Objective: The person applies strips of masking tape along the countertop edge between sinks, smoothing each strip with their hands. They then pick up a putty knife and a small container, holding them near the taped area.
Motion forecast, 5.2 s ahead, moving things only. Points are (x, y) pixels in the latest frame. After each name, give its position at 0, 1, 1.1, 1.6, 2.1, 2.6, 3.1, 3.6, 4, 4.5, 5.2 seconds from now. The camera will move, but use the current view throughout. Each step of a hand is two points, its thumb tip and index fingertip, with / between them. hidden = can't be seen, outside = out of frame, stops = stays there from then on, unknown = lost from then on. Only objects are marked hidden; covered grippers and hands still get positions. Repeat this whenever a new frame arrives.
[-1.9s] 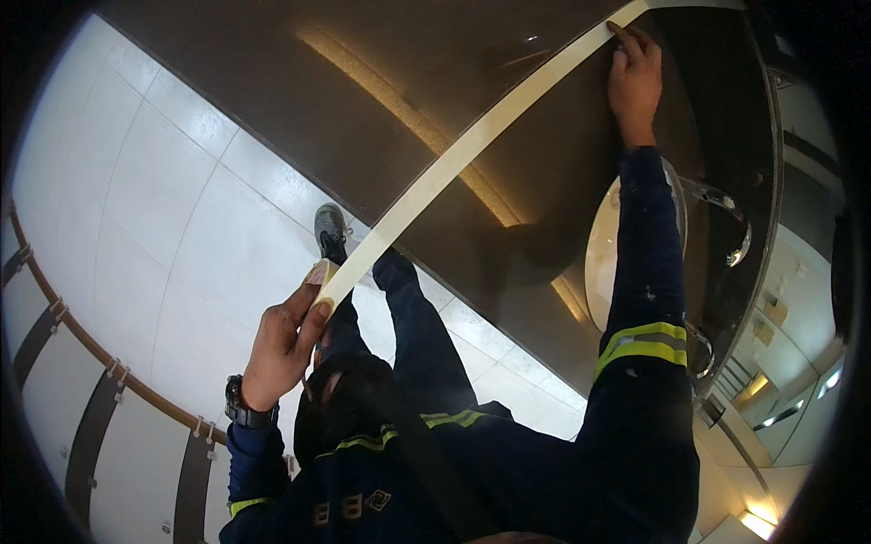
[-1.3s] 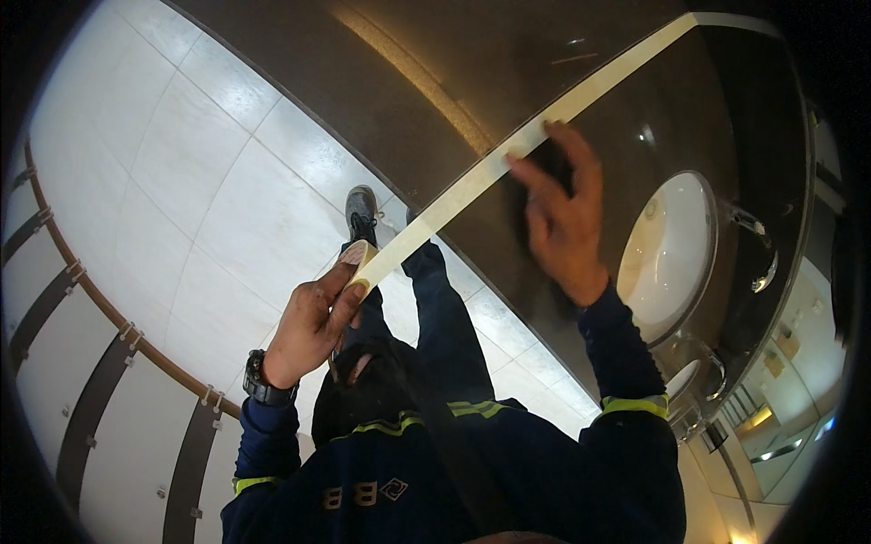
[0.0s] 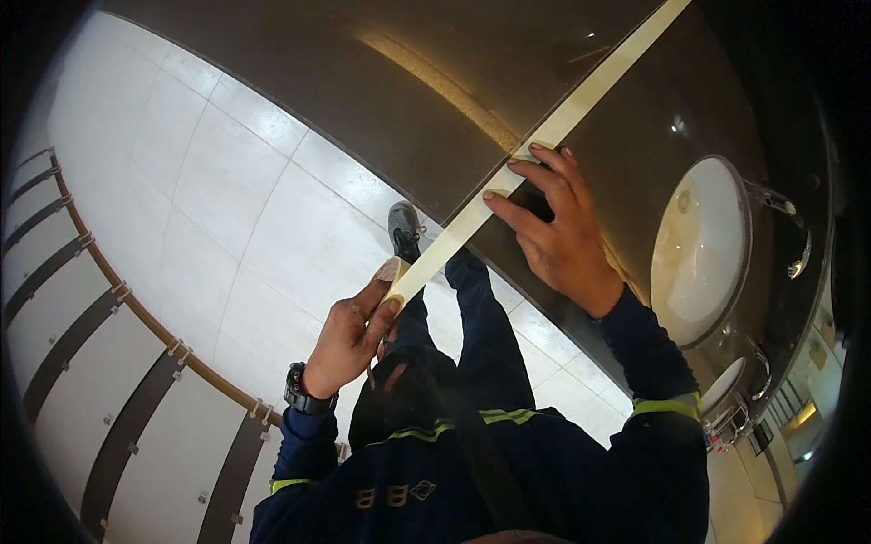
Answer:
roll of cream masking tape: (391, 277) (389, 273) (389, 273) (388, 274) (391, 257) (390, 261) (379, 293) (368, 331) (369, 294) (383, 277) (384, 278)
left hand: (396, 300)/(401, 300) (394, 296)/(399, 294) (394, 296)/(400, 285) (392, 296)/(395, 297) (391, 274)/(400, 271) (391, 276)/(401, 272) (388, 320)/(390, 320) (371, 368)/(372, 368) (372, 315)/(377, 310) (386, 293)/(391, 303) (385, 297)/(393, 290)
right hand: (519, 221)/(488, 200) (517, 214)/(484, 193) (516, 214)/(484, 193) (516, 214)/(483, 194) (554, 181)/(531, 139) (659, 48)/(648, 16) (660, 48)/(654, 14) (661, 48)/(653, 16) (662, 49)/(652, 17) (663, 54)/(649, 22) (653, 78)/(629, 45)

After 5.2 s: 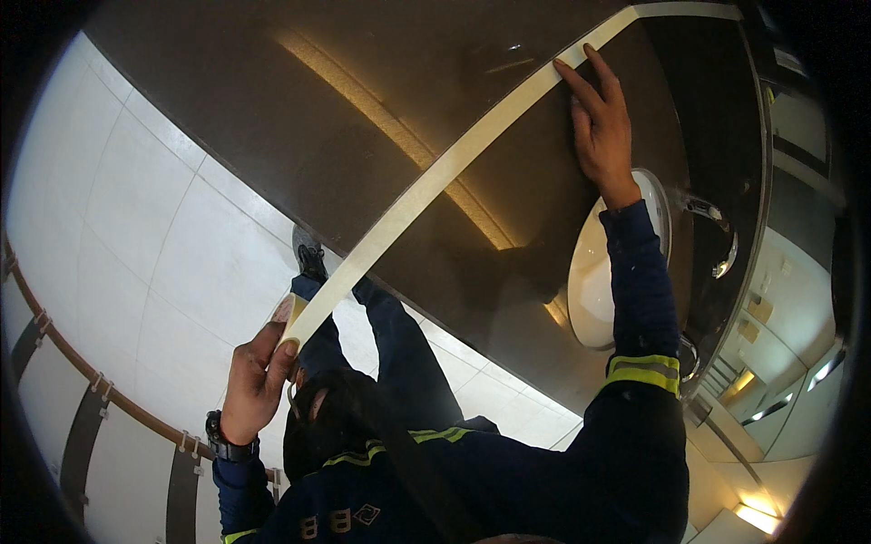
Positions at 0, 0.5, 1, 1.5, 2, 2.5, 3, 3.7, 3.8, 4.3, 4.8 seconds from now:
roll of cream masking tape: (288, 317) (291, 319) (292, 319) (293, 319) (292, 317) (295, 318) (297, 295) (345, 287) (345, 287) (335, 288) (318, 300)
left hand: (291, 340)/(299, 330) (294, 342)/(302, 337) (295, 345)/(301, 339) (295, 341)/(301, 337) (293, 340)/(299, 329) (296, 340)/(302, 339) (298, 318)/(308, 309) (335, 232)/(367, 205) (424, 180)/(479, 153) (472, 192)/(551, 132) (444, 196)/(528, 142)
right hand: (578, 99)/(557, 65) (531, 142)/(507, 106) (500, 173)/(466, 138) (504, 169)/(468, 137) (505, 168)/(470, 136) (420, 268)/(374, 246) (416, 261)/(378, 235) (372, 297)/(388, 281) (371, 279)/(390, 258) (365, 244)/(352, 213) (389, 267)/(378, 236)

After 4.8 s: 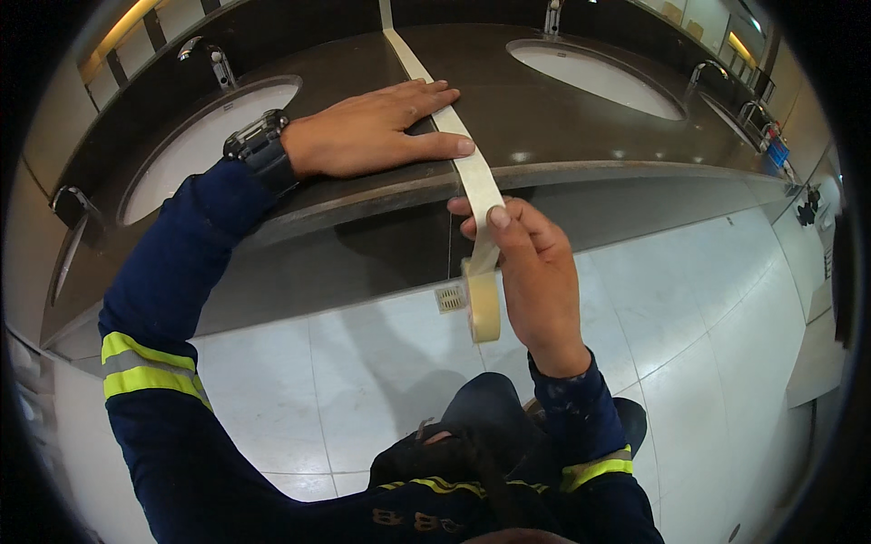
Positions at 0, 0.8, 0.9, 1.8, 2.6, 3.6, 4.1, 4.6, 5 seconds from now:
roll of cream masking tape: (480, 301) (481, 295) (481, 287) (521, 299) (518, 303) (493, 311) (484, 304) stops
left hand: (456, 150)/(442, 90) (459, 141)/(445, 91) (458, 143)/(445, 91) (446, 139)/(444, 91) (382, 210)/(447, 135) (426, 241)/(437, 141) (461, 222)/(445, 138) (458, 201)/(449, 141) (470, 189)/(444, 140)
right hand: (494, 208)/(461, 218) (505, 204)/(466, 219) (504, 202)/(466, 218) (491, 204)/(452, 219) (469, 214)/(439, 237) (467, 228)/(449, 218) (475, 279)/(496, 240) (480, 314)/(498, 265) (480, 314)/(490, 262)

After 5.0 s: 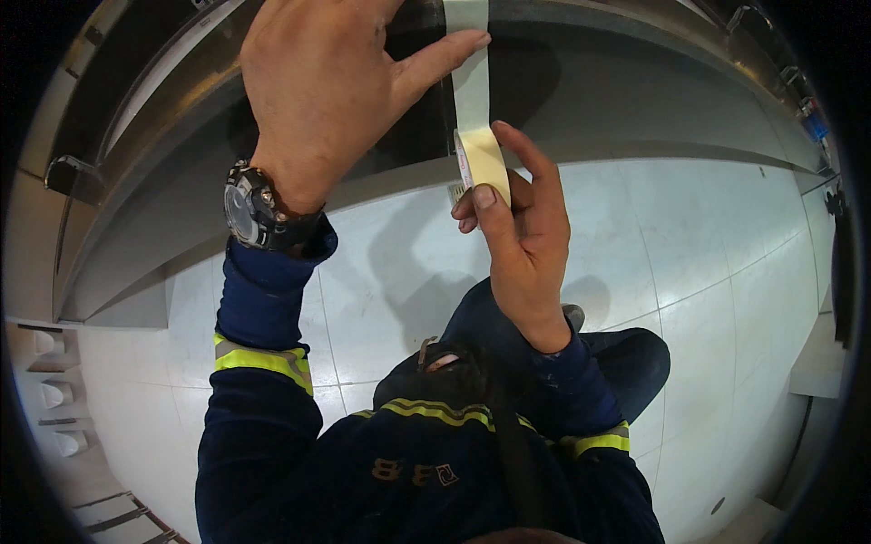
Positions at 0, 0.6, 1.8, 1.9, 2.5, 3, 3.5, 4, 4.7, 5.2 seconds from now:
roll of cream masking tape: (482, 167) (503, 180) (464, 201) (467, 197) (457, 189) (459, 187) (461, 189) (459, 189) (463, 197) (463, 204)
left hand: (464, 32)/outside (472, 35)/outside (434, 36)/(434, 8) (432, 35)/(434, 8) (441, 22)/outside (445, 22)/outside (432, 34)/outside (427, 22)/outside (435, 18)/outside (454, 16)/outside
right hand: (484, 191)/(497, 131) (502, 216)/(521, 138) (477, 189)/(480, 165) (477, 183)/(479, 163) (466, 159)/(457, 166) (471, 156)/(459, 165) (463, 164)/(452, 169) (464, 160)/(455, 164) (471, 166)/(464, 164) (469, 172)/(459, 172)

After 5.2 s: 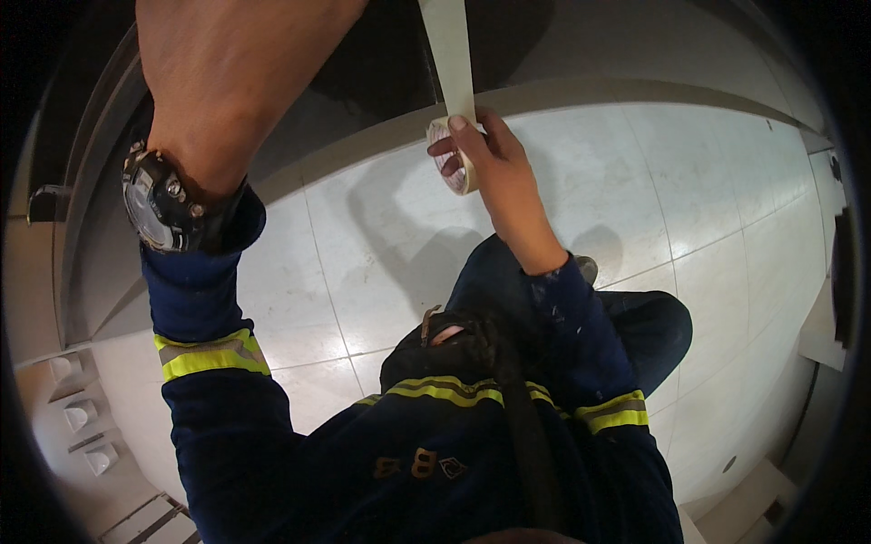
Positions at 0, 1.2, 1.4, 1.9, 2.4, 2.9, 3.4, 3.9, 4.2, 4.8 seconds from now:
roll of cream masking tape: (453, 154) (455, 150) (446, 138) (450, 138) (430, 113) (460, 127) (464, 135) (477, 189) (408, 261) hidden
left hand: outside outside outside outside (349, 30)/outside (457, 117)/(446, 96) (444, 114)/(465, 111) (467, 152)/(482, 154) (406, 212)/(437, 220) unknown
right hand: (454, 116)/(446, 119) (455, 107)/(444, 119) (448, 102)/(445, 110) (495, 124)/(489, 89) (472, 110)/(443, 98) (486, 107)/(455, 99) (484, 104)/(459, 99) (486, 103)/(463, 100) (497, 148)/(472, 136) (439, 103)/(423, 94)

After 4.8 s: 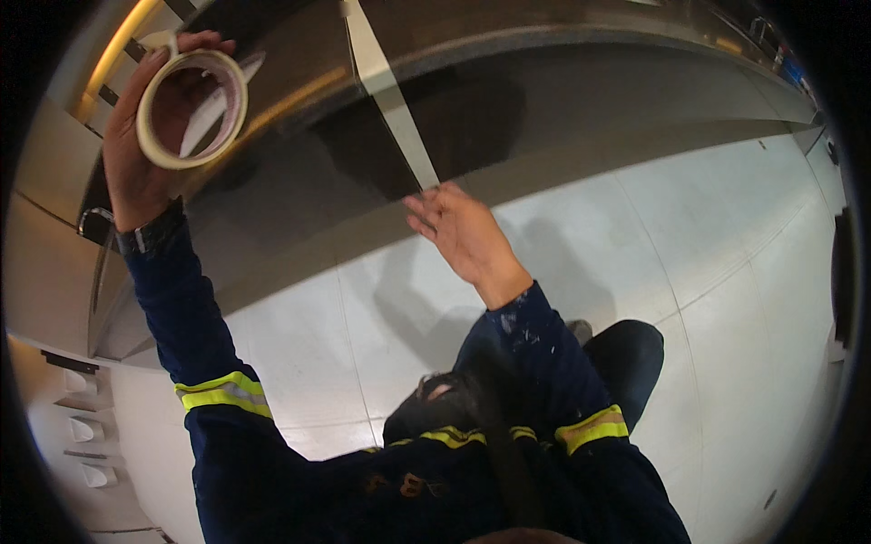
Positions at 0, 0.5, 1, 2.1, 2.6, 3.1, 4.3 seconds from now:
roll of cream masking tape: (192, 109) outside hidden (304, 22) (314, 11) outside outside
left hand: (134, 61)/(184, 35) outside unknown
right hand: (420, 191)/(410, 184) (562, 149)/(537, 69) unknown

